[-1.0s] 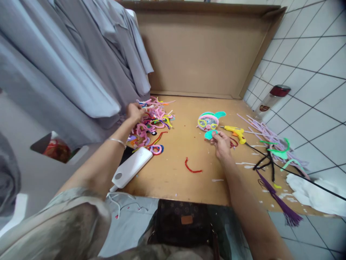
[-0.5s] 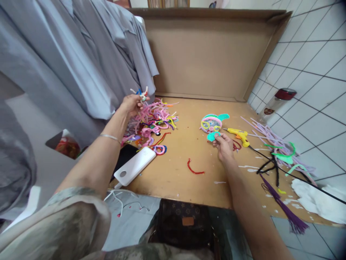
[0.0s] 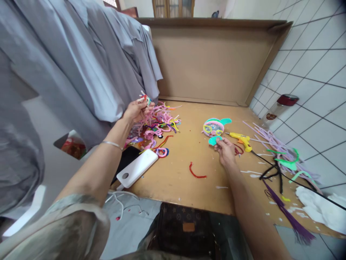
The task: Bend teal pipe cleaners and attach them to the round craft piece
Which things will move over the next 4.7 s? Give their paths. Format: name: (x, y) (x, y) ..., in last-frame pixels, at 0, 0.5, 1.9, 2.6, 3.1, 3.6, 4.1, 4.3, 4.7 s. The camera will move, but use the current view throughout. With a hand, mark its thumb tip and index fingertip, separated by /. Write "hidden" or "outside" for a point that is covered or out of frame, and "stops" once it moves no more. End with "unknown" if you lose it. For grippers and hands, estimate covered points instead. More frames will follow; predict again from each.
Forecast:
teal ear-shaped pipe cleaner piece: (213, 141) (214, 141) hidden hidden hidden hidden (207, 148) stops
short teal pipe cleaner: (148, 100) (148, 97) (187, 136) (194, 133) (197, 135) (199, 144) (233, 133) (220, 138) (225, 143)
pale peach pipe cleaner: (143, 94) (151, 102) (184, 130) (184, 132) (146, 110) hidden hidden hidden hidden
red and white pipe cleaner scrap: (145, 97) (145, 98) hidden hidden (192, 142) (195, 148) (177, 146) (132, 106) hidden
left hand: (148, 105)/(150, 102) (148, 101)/(147, 102) (185, 138)/(181, 134) (175, 142)/(177, 145) (147, 109)/(147, 108) (195, 149)/(194, 156) (173, 147)/(174, 151) (143, 117)/(139, 109) (139, 114)/(137, 110)
right hand: (216, 139)/(217, 141) (215, 138)/(217, 140) (187, 141)/(183, 141) (199, 131)/(202, 136) (199, 134)/(202, 138) (199, 141)/(201, 144) (229, 127)/(233, 135) (218, 131)/(221, 138) (225, 135)/(226, 141)

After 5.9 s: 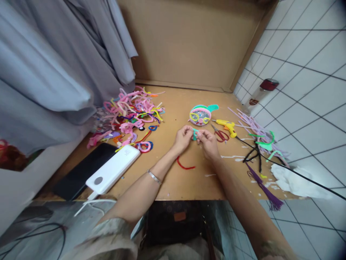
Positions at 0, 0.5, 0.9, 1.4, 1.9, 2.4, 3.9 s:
left hand: (194, 130)/(193, 133) (194, 127)/(191, 133) (195, 131)/(194, 134) (198, 130)/(194, 136) (200, 133)/(199, 134) (197, 135)/(199, 134) (193, 136)/(192, 139)

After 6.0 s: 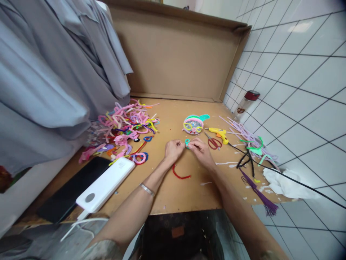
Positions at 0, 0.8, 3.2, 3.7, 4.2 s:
short teal pipe cleaner: (187, 142) (203, 141) (182, 121) stops
left hand: (182, 143)/(179, 149) (196, 156)/(196, 161) (180, 123)/(181, 127) unknown
right hand: (189, 145)/(187, 148) (207, 133)/(210, 136) (197, 129)/(198, 122) (198, 131)/(199, 125) (197, 132)/(198, 125)

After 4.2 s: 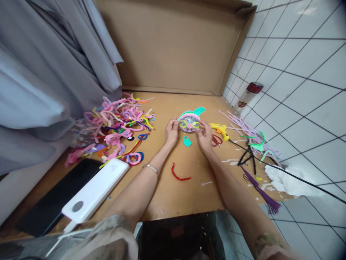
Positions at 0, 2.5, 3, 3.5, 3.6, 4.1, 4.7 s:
short teal pipe cleaner: (179, 118) hidden hidden hidden hidden hidden (191, 132)
left hand: (177, 120)/(178, 125) (189, 126)/(187, 126) (190, 129)/(192, 129) (185, 127)/(186, 127) (185, 127)/(186, 128) (189, 130)/(189, 132) (186, 130)/(187, 133)

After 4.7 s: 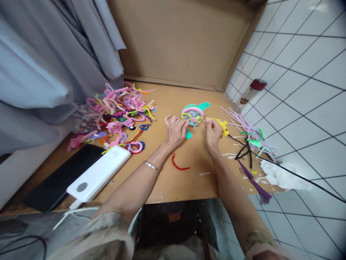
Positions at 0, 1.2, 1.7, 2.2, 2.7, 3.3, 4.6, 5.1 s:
short teal pipe cleaner: (192, 124) hidden (185, 123) (189, 124) (191, 124) (190, 124) (195, 126) (199, 130)
left hand: (187, 122)/(188, 125) (181, 119)/(183, 119) (179, 120)/(181, 123) (185, 122)/(187, 123) (186, 124)/(188, 122) (182, 121)/(183, 121) (194, 129)/(196, 131) (193, 130)/(193, 134)
right hand: (207, 119)/(204, 125) (199, 125)/(197, 128) (191, 129)/(188, 130) (195, 125)/(192, 126) (197, 125)/(194, 124) (196, 123)/(195, 124) (196, 122)/(198, 129) (195, 125)/(195, 132)

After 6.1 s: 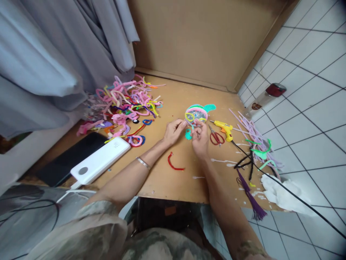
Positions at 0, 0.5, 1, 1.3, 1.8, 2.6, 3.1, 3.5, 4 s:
teal ear-shaped pipe cleaner piece: (188, 135) (188, 135) (188, 133) (187, 132) (194, 128) (193, 130) (193, 130) (192, 131) (194, 136)
short teal pipe cleaner: (190, 125) (195, 130) (201, 127) (201, 130) (204, 129) (203, 129) (202, 130) (200, 130) (197, 130)
left hand: (187, 123)/(186, 129) (191, 124)/(187, 129) (191, 134)/(184, 133) (187, 135)/(185, 134) (195, 131)/(191, 128) (195, 131)/(193, 129) (197, 131)/(194, 132) (196, 130)/(193, 131) (194, 133)/(192, 134)
right hand: (193, 129)/(195, 121) (193, 131)/(190, 134) (203, 130)/(201, 131) (200, 131)/(198, 131) (198, 128)/(198, 133) (197, 129)/(196, 133) (197, 130)/(196, 134) (196, 130)/(195, 135) (195, 133)/(196, 137)

